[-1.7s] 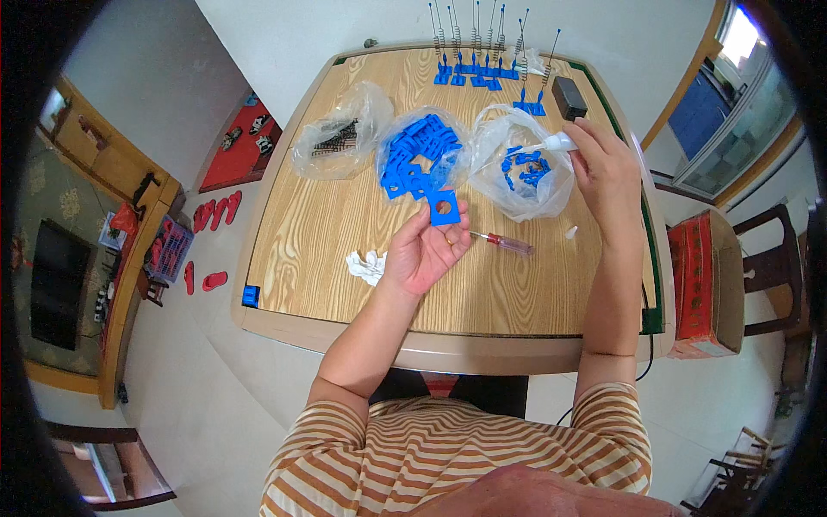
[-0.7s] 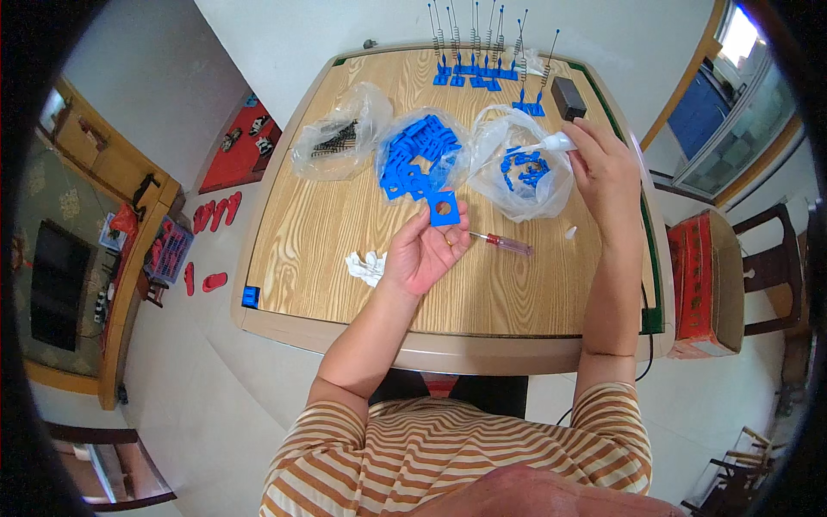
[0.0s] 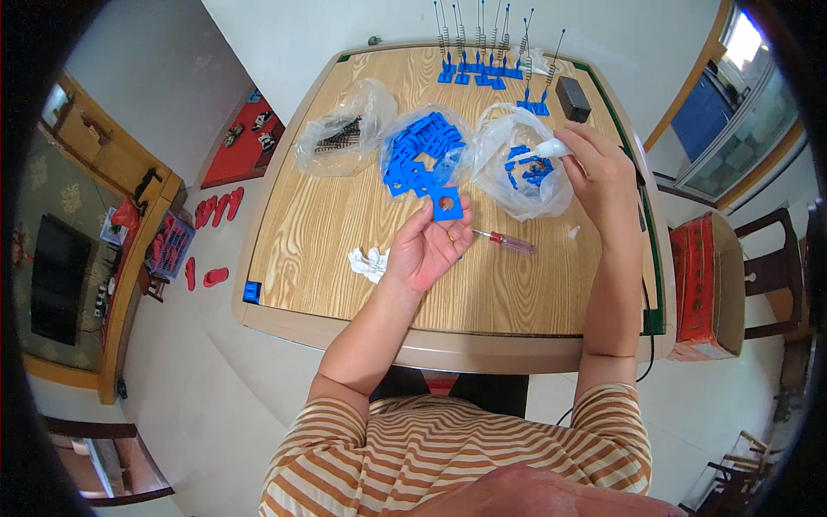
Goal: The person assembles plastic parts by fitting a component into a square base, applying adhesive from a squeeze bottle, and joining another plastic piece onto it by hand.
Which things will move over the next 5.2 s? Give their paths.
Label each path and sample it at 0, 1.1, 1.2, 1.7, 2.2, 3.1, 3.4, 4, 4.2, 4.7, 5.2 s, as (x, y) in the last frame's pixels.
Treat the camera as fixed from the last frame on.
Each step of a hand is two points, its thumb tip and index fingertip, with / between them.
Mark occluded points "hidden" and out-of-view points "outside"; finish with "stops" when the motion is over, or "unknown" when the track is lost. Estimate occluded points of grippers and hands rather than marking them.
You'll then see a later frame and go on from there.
white glue squeeze bottle: (553, 149) (552, 148) (556, 149) (561, 148) (562, 148) (565, 158) (585, 186) (606, 228) (597, 234) stops
blue square plate with round hole: (446, 203) (446, 204) (447, 204) (443, 203) (445, 203) (447, 204) (453, 207) (464, 213) (470, 217) (476, 222) (490, 241)
left hand: (423, 203)/(449, 188) (424, 203)/(450, 190) (424, 203)/(450, 190) (422, 203)/(446, 187) (423, 203)/(447, 187) (426, 203)/(450, 189) (432, 206)/(457, 195) (441, 209)/(466, 202) (445, 213)/(469, 207) (456, 217)/(481, 207) (466, 228)/(501, 226)
right hand: (570, 156)/(565, 134) (571, 158)/(565, 133) (573, 157)/(567, 133) (578, 156)/(574, 132) (579, 156)/(575, 132) (567, 170)/(569, 144) (577, 202)/(581, 191) (596, 234)/(604, 230) (591, 239)/(597, 237) (599, 254)/(617, 242) (489, 282)/(512, 237)

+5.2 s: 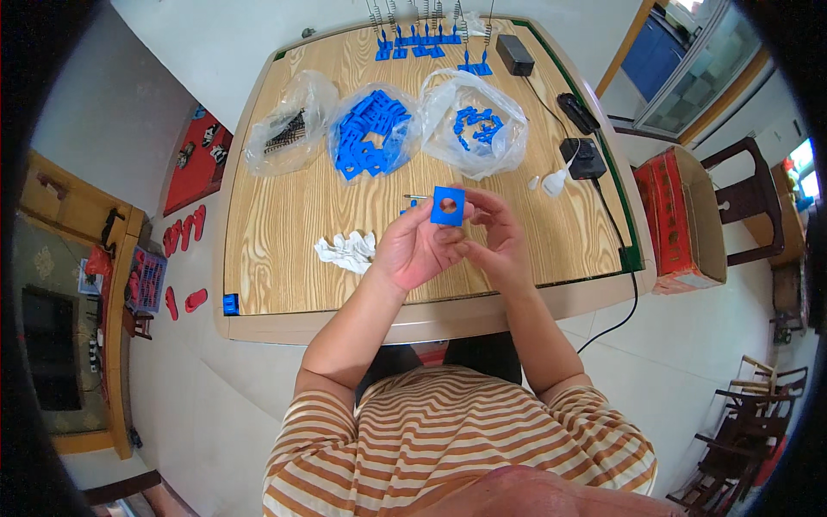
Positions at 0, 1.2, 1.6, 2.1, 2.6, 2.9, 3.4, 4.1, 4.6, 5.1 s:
blue square plate with round hole: (448, 206) (459, 247) (488, 233) (479, 236) (463, 247) (459, 251) (458, 253) (451, 256) stops
blue slotted square base: (410, 207) (410, 207) (410, 207) (415, 219) (425, 251) (430, 255) (434, 256) (427, 261) stops
left hand: (422, 197)/(457, 189) (423, 251)/(450, 241) (401, 226)/(386, 208) (410, 216)/(406, 209) (420, 237)/(417, 233) (424, 242)/(426, 235) (419, 253)/(435, 237) (413, 256)/(427, 242) stops
right hand: (455, 245)/(470, 197) (449, 274)/(458, 224) (480, 256)/(489, 208) (471, 259)/(481, 211) (457, 273)/(464, 226) (452, 276)/(461, 228) (452, 277)/(459, 230) (446, 281)/(450, 233) stops

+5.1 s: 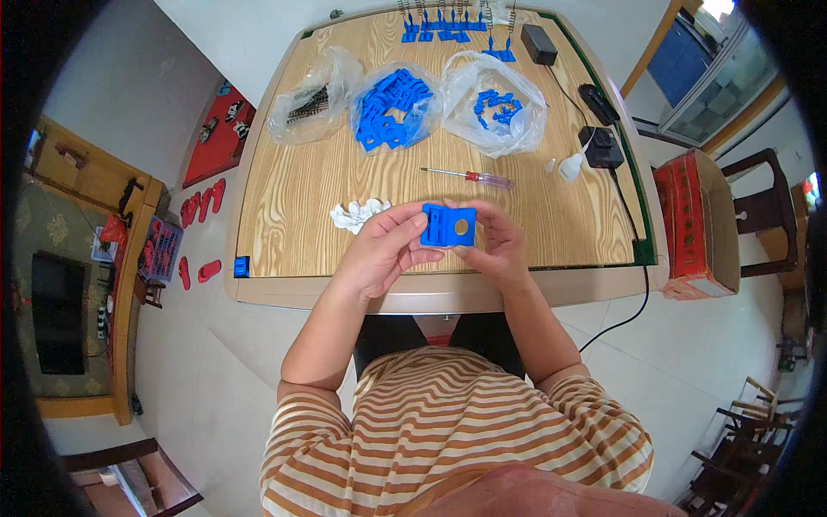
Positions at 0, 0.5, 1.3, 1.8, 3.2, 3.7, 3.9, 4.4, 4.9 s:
blue square plate with round hole: (460, 226) (453, 230) (429, 236) (430, 229) (422, 226) (416, 223) stops
blue slotted square base: (434, 225) (433, 229) hidden hidden hidden hidden (410, 223) stops
left hand: (421, 215)/(444, 206) (421, 221)/(437, 211) (410, 230)/(440, 214) (411, 222)/(440, 205) (404, 214)/(433, 192) (396, 214)/(430, 190) stops
right hand: (454, 251)/(463, 205) (453, 252)/(458, 205) (450, 265)/(435, 234) (451, 252)/(446, 227) (450, 243)/(428, 211) (442, 246)/(417, 208) (436, 241)/(409, 208) (436, 240)/(416, 205) (437, 241)/(421, 208)

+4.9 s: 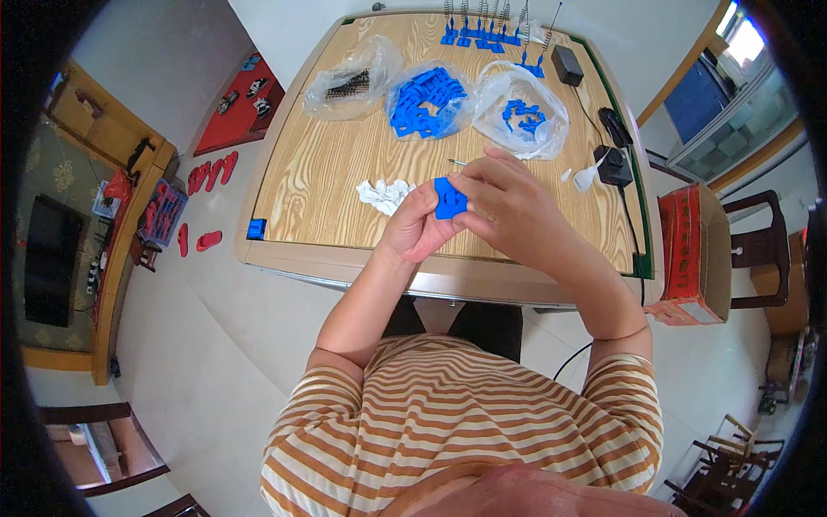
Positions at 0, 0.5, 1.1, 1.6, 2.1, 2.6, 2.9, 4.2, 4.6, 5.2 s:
right hand: (469, 217)/(461, 184) (463, 217)/(452, 181) (462, 213)/(453, 178) (463, 207)/(455, 166) (464, 211)/(454, 173) (464, 216)/(453, 181) (464, 215)/(454, 182) (468, 209)/(460, 176) stops

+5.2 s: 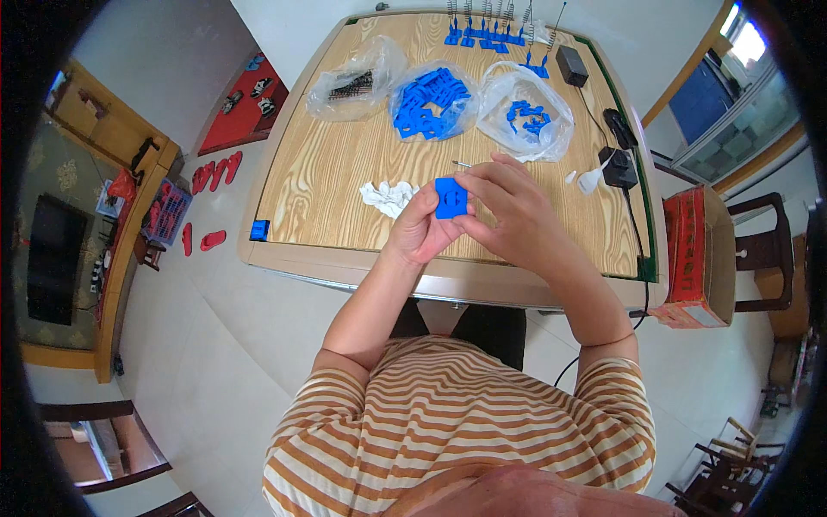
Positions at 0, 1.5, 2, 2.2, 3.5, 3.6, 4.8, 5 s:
blue square plate with round hole: (451, 198) (456, 199) (458, 200) (458, 201) (467, 200) (468, 199) (470, 210) (469, 210)
blue slotted square base: (451, 199) (456, 200) (457, 201) (458, 202) (467, 201) (468, 201) (470, 210) (469, 210)
left hand: (431, 192)/(460, 177) (436, 190)/(463, 180) (438, 191)/(463, 185) (438, 192)/(464, 185) (446, 190)/(476, 187) (449, 192)/(477, 188) unknown
right hand: (468, 216)/(464, 183) (473, 216)/(462, 185) (474, 218)/(462, 185) (472, 219)/(461, 186) (479, 217)/(472, 186) (480, 217)/(472, 185) (482, 227)/(475, 193) (481, 229)/(473, 195)

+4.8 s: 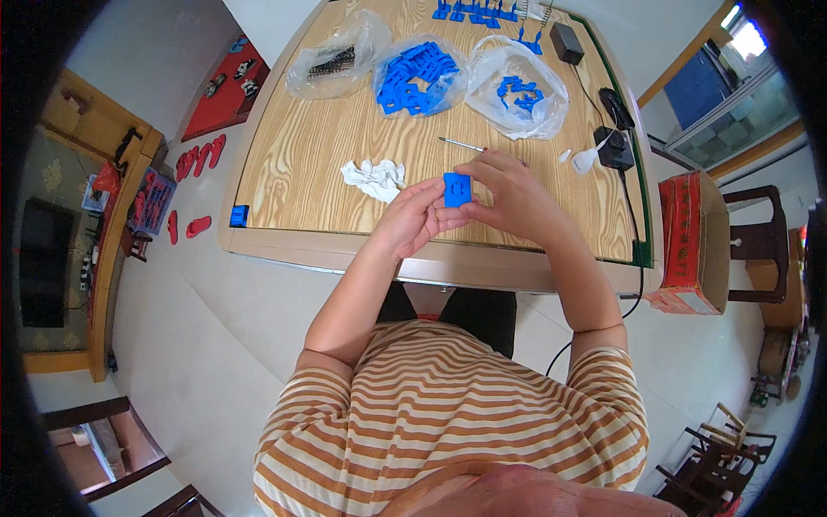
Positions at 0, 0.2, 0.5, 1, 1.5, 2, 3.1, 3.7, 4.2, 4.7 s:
blue square plate with round hole: (457, 190) (456, 190) (455, 189) (455, 190) (455, 190) (455, 189) (462, 173) stops
blue slotted square base: (457, 190) (456, 190) (455, 189) (455, 190) (455, 190) (455, 189) (462, 173) stops
right hand: (470, 207)/(462, 172) (469, 209)/(460, 174) (465, 208)/(460, 176) (466, 208)/(459, 177) (467, 207)/(460, 175) (466, 205)/(461, 176) (475, 191)/(471, 157) stops

